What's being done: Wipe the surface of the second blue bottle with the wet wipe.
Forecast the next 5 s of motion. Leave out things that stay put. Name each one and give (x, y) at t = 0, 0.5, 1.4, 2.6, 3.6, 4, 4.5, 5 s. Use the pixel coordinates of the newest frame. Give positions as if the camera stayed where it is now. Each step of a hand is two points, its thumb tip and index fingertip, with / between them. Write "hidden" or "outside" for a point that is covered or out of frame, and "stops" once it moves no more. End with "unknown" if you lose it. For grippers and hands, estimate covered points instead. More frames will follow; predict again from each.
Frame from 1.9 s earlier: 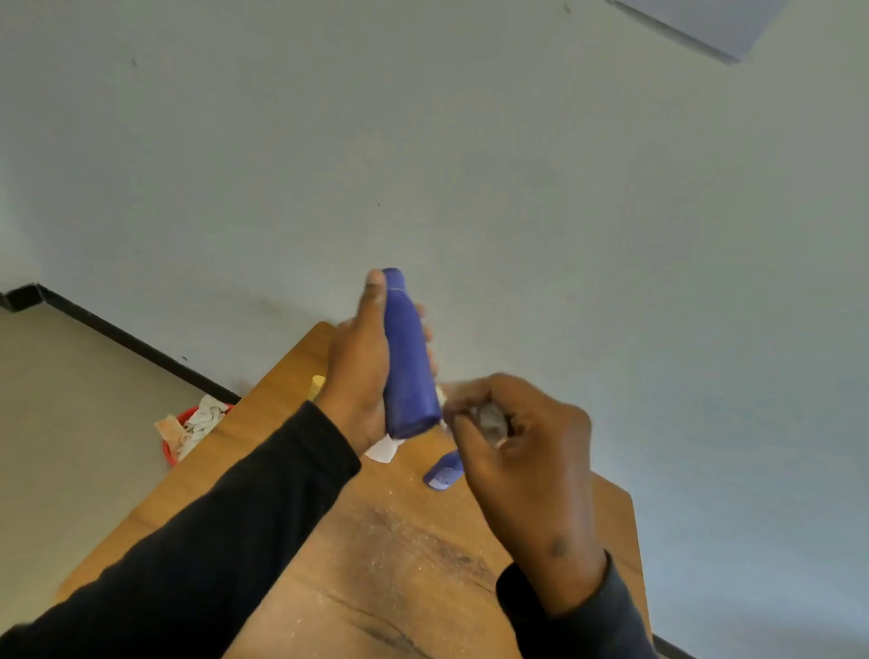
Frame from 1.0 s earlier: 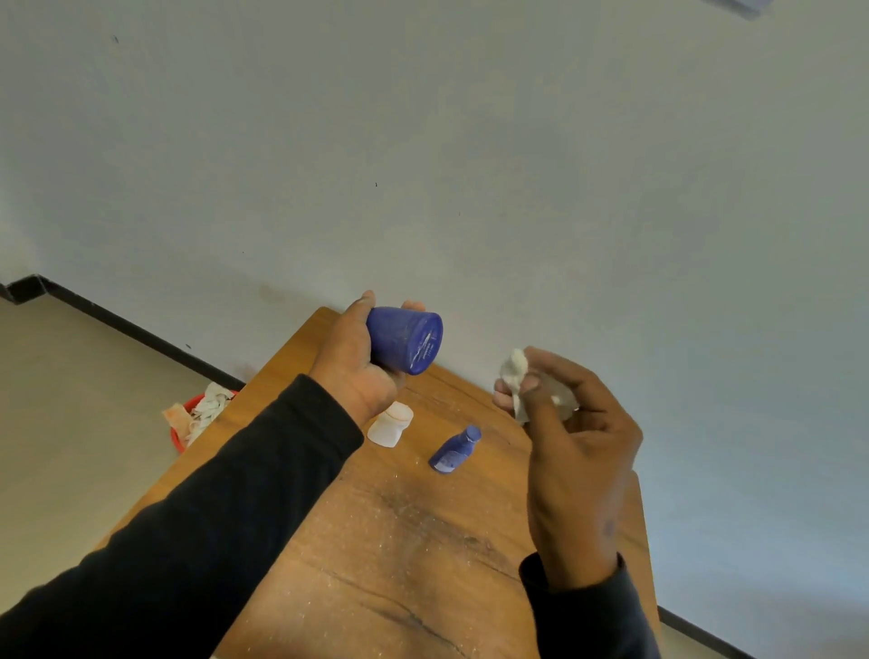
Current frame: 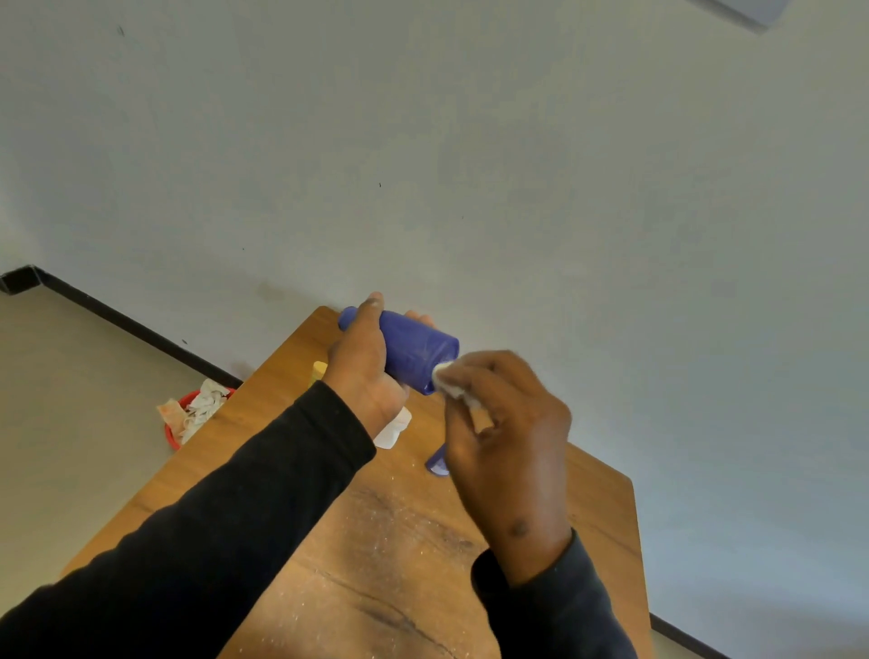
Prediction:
tall blue bottle: (405, 347) (393, 345) (390, 336) (425, 329) (461, 375) (461, 376) (465, 385) (469, 393)
crumpled white wet wipe: (458, 387) (425, 405) (425, 400) (523, 368) (530, 363) (500, 371) (495, 381) (490, 391)
left hand: (381, 303)/(404, 320) (371, 300)/(390, 315) (362, 279)/(391, 308) (472, 347)/(449, 337) (518, 389)/(474, 391) (488, 390)/(470, 398) (471, 418)/(458, 432) (488, 409)/(463, 409)
right hand: (457, 391)/(443, 377) (431, 414)/(418, 398) (425, 408)/(416, 392) (508, 367)/(513, 354) (527, 366)/(514, 347) (505, 371)/(491, 362) (479, 374)/(479, 426) (501, 391)/(468, 347)

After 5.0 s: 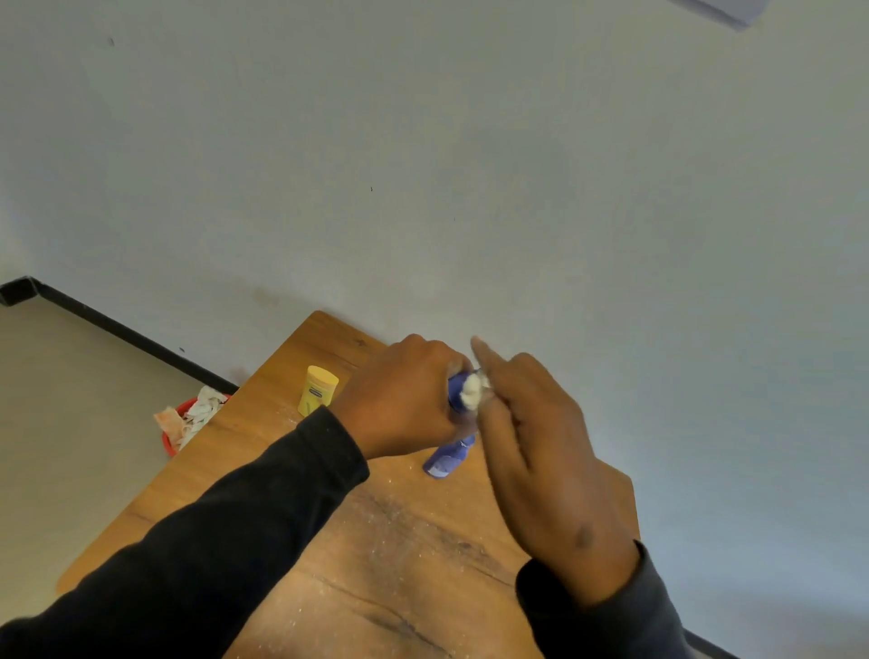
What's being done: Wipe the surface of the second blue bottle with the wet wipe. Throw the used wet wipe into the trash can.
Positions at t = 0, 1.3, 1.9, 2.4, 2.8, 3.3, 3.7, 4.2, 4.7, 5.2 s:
tall blue bottle: (458, 393) (513, 422) (557, 463) (510, 485) (504, 490) stops
crumpled white wet wipe: (475, 390) (570, 416) (584, 508) (523, 521) (522, 522) (522, 520) (523, 523) (580, 504) (543, 435) (268, 375)
left hand: (477, 408)/(452, 409) (557, 435)/(537, 431) (600, 471)/(587, 450) (541, 487)/(542, 470) (534, 490)/(534, 472) (532, 489)/(529, 467) (530, 497)/(529, 471) (545, 500)/(531, 450) (518, 438)/(517, 410) (254, 382)/(258, 366)
right hand: (485, 389)/(454, 346) (569, 404)/(556, 401) (580, 499)/(579, 485) (528, 512)/(540, 480) (524, 514)/(533, 481) (526, 511)/(534, 479) (528, 512)/(537, 482) (582, 498)/(595, 465) (541, 434)/(547, 423) (288, 392)/(269, 374)

